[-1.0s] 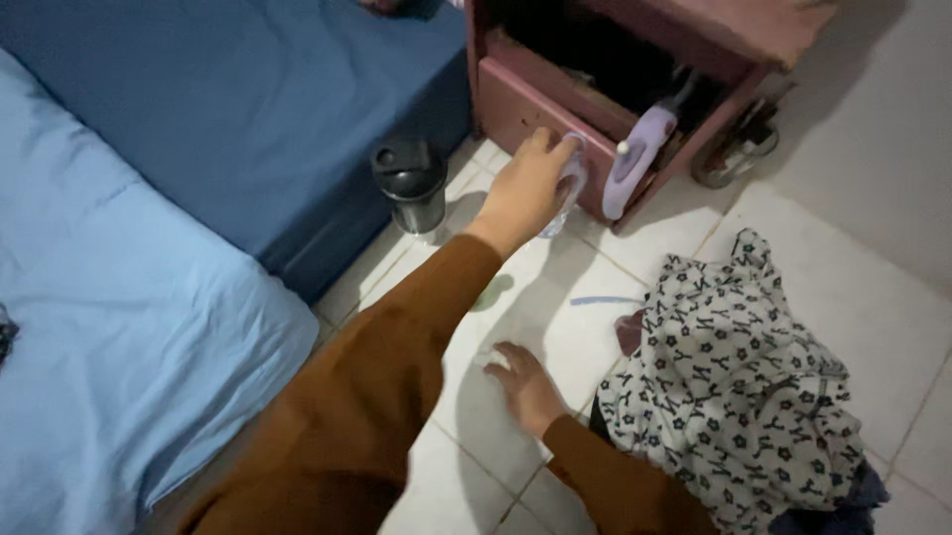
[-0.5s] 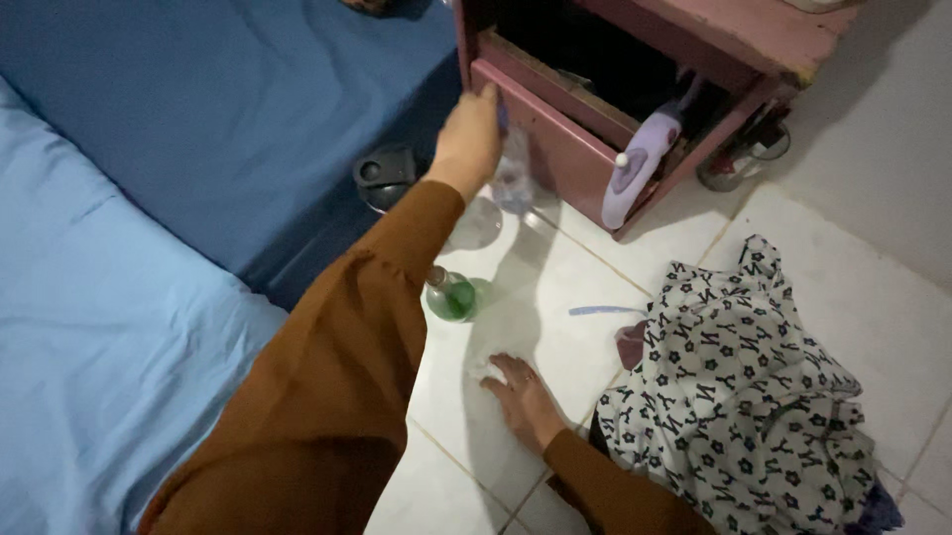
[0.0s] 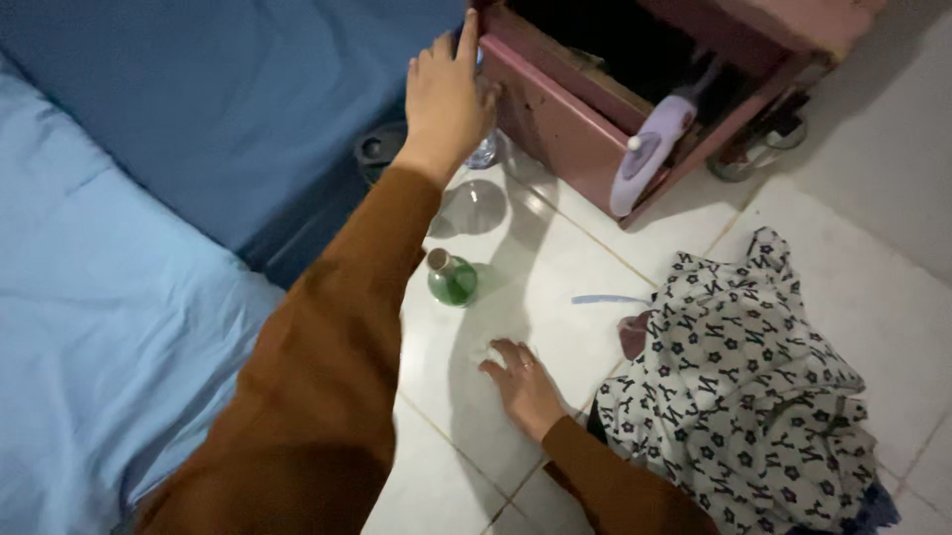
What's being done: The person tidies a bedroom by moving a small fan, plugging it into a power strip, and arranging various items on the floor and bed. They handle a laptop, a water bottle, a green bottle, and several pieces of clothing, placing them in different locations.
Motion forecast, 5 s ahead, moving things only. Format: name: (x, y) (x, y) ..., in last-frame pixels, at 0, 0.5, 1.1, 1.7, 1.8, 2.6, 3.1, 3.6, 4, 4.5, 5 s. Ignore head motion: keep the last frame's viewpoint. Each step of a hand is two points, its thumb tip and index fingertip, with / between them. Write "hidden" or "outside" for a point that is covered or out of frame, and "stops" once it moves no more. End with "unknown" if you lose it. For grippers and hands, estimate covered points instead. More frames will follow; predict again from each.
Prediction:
clear plastic water bottle: (483, 131) (457, 145) stops
black-lidded shaker bottle: (379, 155) (410, 185) (480, 158) (512, 164) stops
green glass bottle: (451, 278) (451, 278) (451, 278) (451, 278) (451, 278) (557, 223) (572, 209) (608, 230) stops
crumpled white tissue: (488, 355) (487, 362) (479, 355) (476, 363) (481, 355) hidden hidden (451, 224) (371, 416) (469, 303) (433, 501)
left hand: (473, 90)/(458, 23) (452, 236)/(381, 187) (481, 218)/(466, 163) (393, 213)/(407, 182) (406, 270)/(400, 205) (565, 233)/(557, 197) (565, 236)/(554, 191) (316, 445)/(312, 411) (293, 515)/(278, 485) (355, 529)/(325, 505) outside/(342, 530)
right hand: (503, 378)/(485, 366) (498, 382)/(479, 371) (490, 377)/(472, 363) (489, 380)/(471, 377) (494, 367)/(480, 366) (432, 373)/(439, 344) (439, 386)/(437, 355) (456, 252)/(440, 228) (389, 427)/(361, 419) (470, 318)/(456, 297) (444, 512)/(424, 496)

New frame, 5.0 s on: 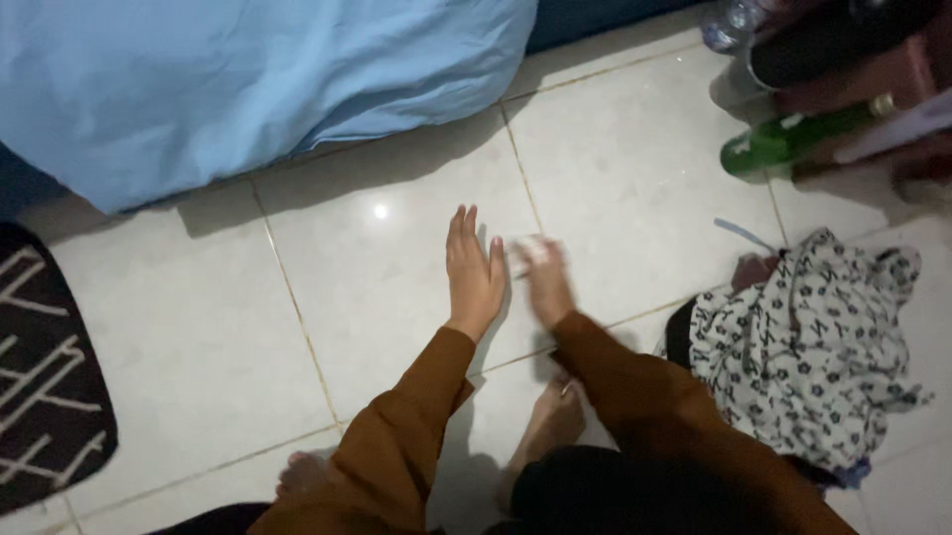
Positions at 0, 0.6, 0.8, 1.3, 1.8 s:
crumpled white tissue: (528, 254) (520, 312) (499, 302) (537, 275) (220, 254)
left hand: (495, 242)/(470, 212) (445, 212)/(410, 188) (485, 199)/(453, 169) (434, 321)/(398, 290) (211, 440)/(178, 409)
right hand: (532, 268)/(522, 245) (520, 341)/(516, 302) (501, 323)/(479, 295) (545, 291)/(539, 258) (252, 268)/(195, 244)

